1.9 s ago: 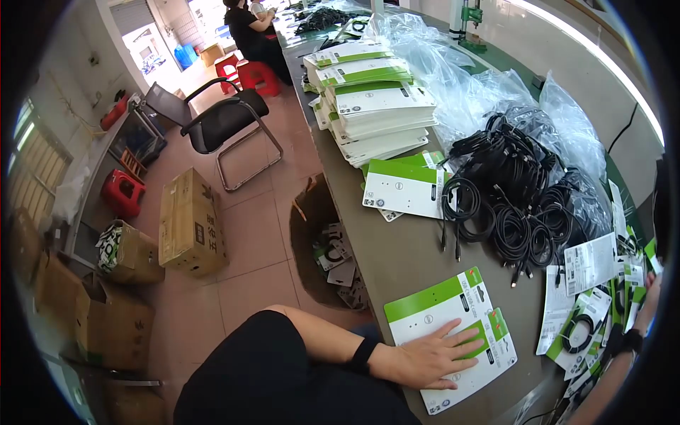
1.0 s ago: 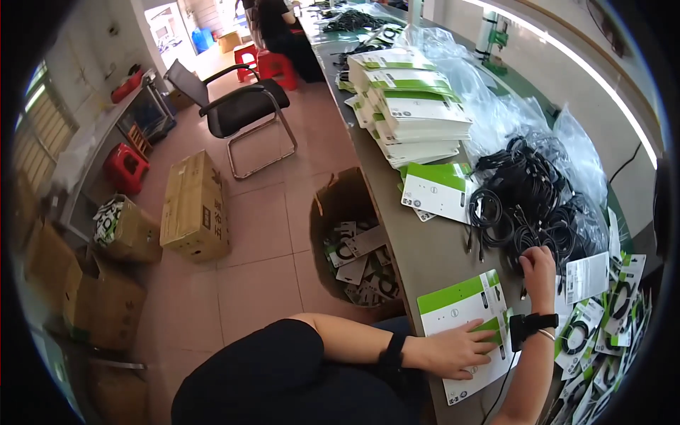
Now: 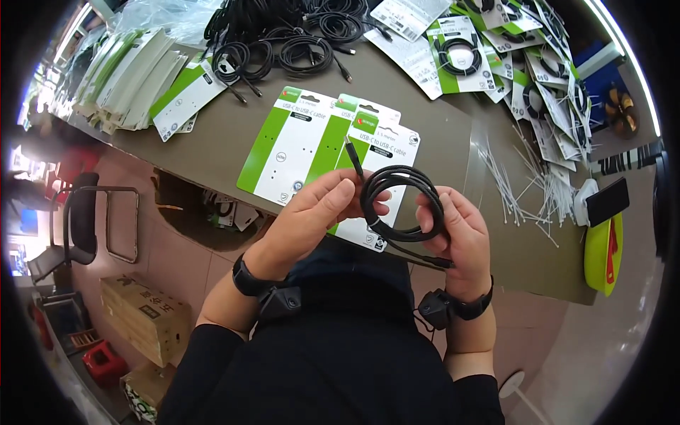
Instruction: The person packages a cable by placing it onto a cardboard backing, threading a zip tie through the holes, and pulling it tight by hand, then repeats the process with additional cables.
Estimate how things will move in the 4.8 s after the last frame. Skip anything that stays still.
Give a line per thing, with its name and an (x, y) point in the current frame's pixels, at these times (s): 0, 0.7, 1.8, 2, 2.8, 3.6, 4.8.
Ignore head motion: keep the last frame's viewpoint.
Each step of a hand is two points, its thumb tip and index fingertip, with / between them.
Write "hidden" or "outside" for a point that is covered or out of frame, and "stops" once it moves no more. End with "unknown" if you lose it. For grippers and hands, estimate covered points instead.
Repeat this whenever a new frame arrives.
coiled black USB-C cable: (402, 204) (387, 225) (389, 228) (384, 181) (391, 210) (372, 184) (372, 192)
left hand: (348, 179)/(376, 176) (352, 190)/(358, 197) (368, 199)/(356, 210) (373, 208)/(378, 206) (355, 176)/(373, 216) (366, 155)/(363, 151) (364, 161)/(361, 152)
right hand: (444, 192)/(419, 196) (422, 208)/(398, 213) (409, 220)/(392, 209) (421, 199)/(417, 176) (431, 189)/(393, 179) (436, 192)/(420, 177) (390, 169)/(385, 167)

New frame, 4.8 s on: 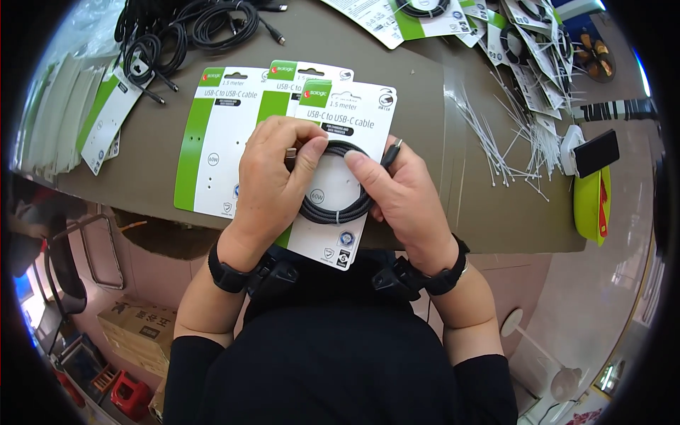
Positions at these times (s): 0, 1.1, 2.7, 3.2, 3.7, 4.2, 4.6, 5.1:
coiled black USB-C cable: (334, 183) hidden hidden hidden hidden hidden (213, 120) (232, 141)
green and white backing card: (336, 172) (232, 159) hidden hidden hidden (301, 41) (306, 92) (311, 94)
left hand: (319, 143)/(313, 132) (172, 154)/(207, 125) unknown
right hand: (352, 150)/(346, 145) (491, 144)/(498, 131) unknown

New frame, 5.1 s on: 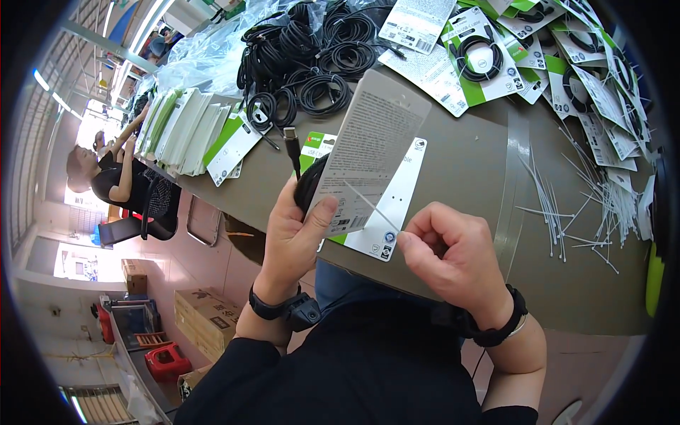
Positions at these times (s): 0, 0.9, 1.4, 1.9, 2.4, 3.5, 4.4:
coiled black USB-C cable: (308, 183) (353, 187) (302, 155) (311, 164) (314, 166) (403, 244) (409, 244)
green and white backing card: (367, 154) (373, 172) (358, 145) (381, 151) (381, 153) (400, 220) (427, 250)
green and white backing card: hidden (406, 153) (384, 199) stops
white zip tie: (372, 205) (400, 189) (391, 180) (376, 199) (377, 197) (405, 251) (426, 233)
left hand: (334, 202)/(328, 168) (353, 205)/(357, 184) (318, 178)/(317, 159) (326, 185)/(330, 162) (331, 191)/(329, 171) (382, 256)/(401, 240) (395, 257)/(416, 223)
right hand: (406, 237)/(416, 244) (419, 218)/(429, 225) (419, 220)/(429, 227) (406, 231)/(414, 237) (407, 229)/(413, 236) (423, 250)/(414, 233) (440, 219)/(433, 195)

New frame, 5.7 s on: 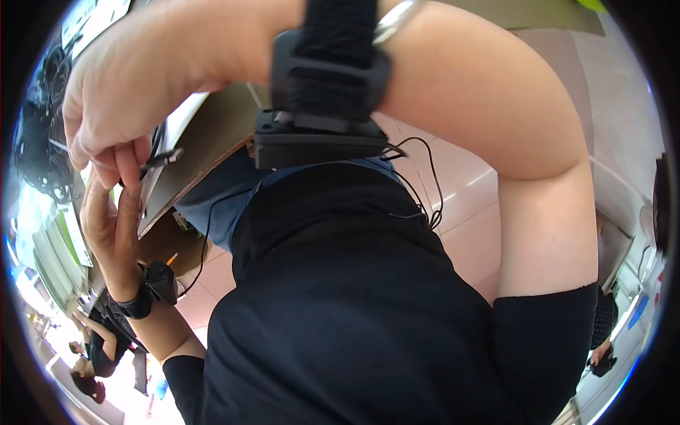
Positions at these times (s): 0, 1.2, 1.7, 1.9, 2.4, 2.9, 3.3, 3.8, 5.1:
coiled black USB-C cable: (152, 154) (170, 131) (141, 151) (134, 150) (130, 146) (126, 142) (119, 139) (117, 140) (143, 140)
green and white backing card: (175, 133) (179, 111) (143, 150) (137, 146) (141, 134) (137, 130) (130, 129) (129, 132) (158, 114)
white zip tie: (66, 149) (157, 137) (133, 203) (115, 175) (117, 139) (120, 133) (124, 123) (128, 140) (151, 151)
left hand: (125, 190)/(111, 156) (199, 180)/(192, 150) (167, 195)/(154, 169) (160, 192)/(146, 169) (161, 186)/(146, 155) (157, 183)/(142, 151) (154, 176)/(119, 149) (138, 173)/(111, 143) (165, 181)/(155, 153)
right hand: (81, 162)/(95, 168) (159, 107)/(166, 122) (118, 196)/(120, 167) (106, 161)/(99, 143) (130, 125)/(110, 132) (140, 125)/(119, 135) (168, 140)/(150, 151) (176, 171)/(158, 185) (173, 147)/(138, 156)

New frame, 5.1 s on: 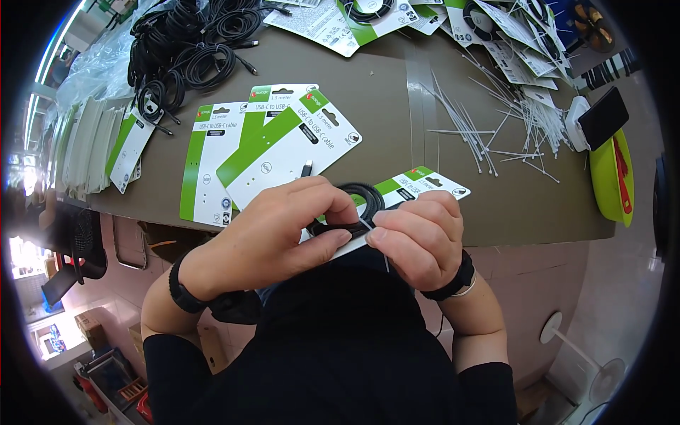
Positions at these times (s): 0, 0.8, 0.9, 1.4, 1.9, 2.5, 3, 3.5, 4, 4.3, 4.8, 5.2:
coiled black USB-C cable: (353, 207) (338, 210) (339, 213) (299, 184) (268, 161) (271, 161) (271, 161) (268, 163) (264, 169) (259, 173) (266, 167) (265, 163)
green and white backing card: (382, 207) (375, 219) (375, 222) (326, 235) (322, 207) (322, 208) (321, 207) (319, 206) (319, 207) (319, 205) (324, 195) (323, 193)
white zip tie: (370, 228) (363, 244) (362, 246) (367, 271) (360, 206) (350, 204) (346, 199) (343, 203) (341, 196) (347, 192) (375, 186) (362, 185)
left hand: (339, 241)/(348, 219) (315, 241)/(336, 230) (317, 243)/(337, 233) (320, 219)/(333, 154) (330, 197)/(338, 180) (328, 209)/(334, 198) (328, 206)/(333, 196) (329, 208)/(328, 198) (326, 205)/(323, 194) (320, 211)/(322, 195) (329, 220)/(349, 186) outside
right hand: (374, 233)/(377, 232) (362, 286)/(367, 287) (363, 289)/(368, 290) (361, 305)/(372, 308) (367, 200)/(366, 192) (360, 218)/(361, 201) (358, 218)/(357, 199) (351, 210)/(357, 194) (349, 208)/(353, 191) (357, 193)/(362, 181) (366, 193)/(369, 176) (361, 212)/(381, 158)

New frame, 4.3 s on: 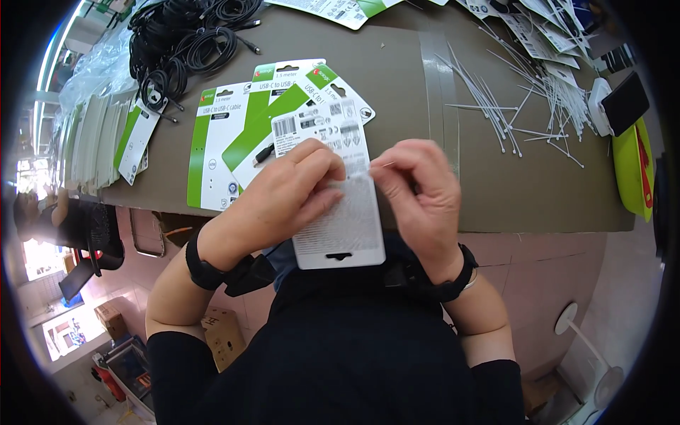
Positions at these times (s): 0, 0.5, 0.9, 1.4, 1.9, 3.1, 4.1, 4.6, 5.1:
coiled black USB-C cable: (265, 154) (272, 148) (272, 144) (239, 161) (336, 180) (334, 215) (259, 202) (200, 207) hidden
green and white backing card: (329, 186) (335, 176) (335, 173) (297, 173) (342, 186) (336, 204) (289, 169) (212, 179) (189, 176)
white zip tie: (359, 172) (390, 165) (377, 164) (335, 186) (351, 211) (344, 237) (289, 233) (281, 236) (223, 271)
white zip tie: hidden hidden hidden hidden hidden hidden hidden (476, 52) (283, 198)
left hand: (331, 193)/(333, 175) (341, 202)/(362, 166) outside unknown
right hand: (370, 172)/(375, 160) (380, 173)/(383, 155) (376, 193)/(396, 135) (337, 183)/(353, 122) (363, 236)/(343, 217) (360, 193)/(344, 169) (512, 119)/(515, 117) (480, 103)/(471, 107) (338, 208)/(340, 206)

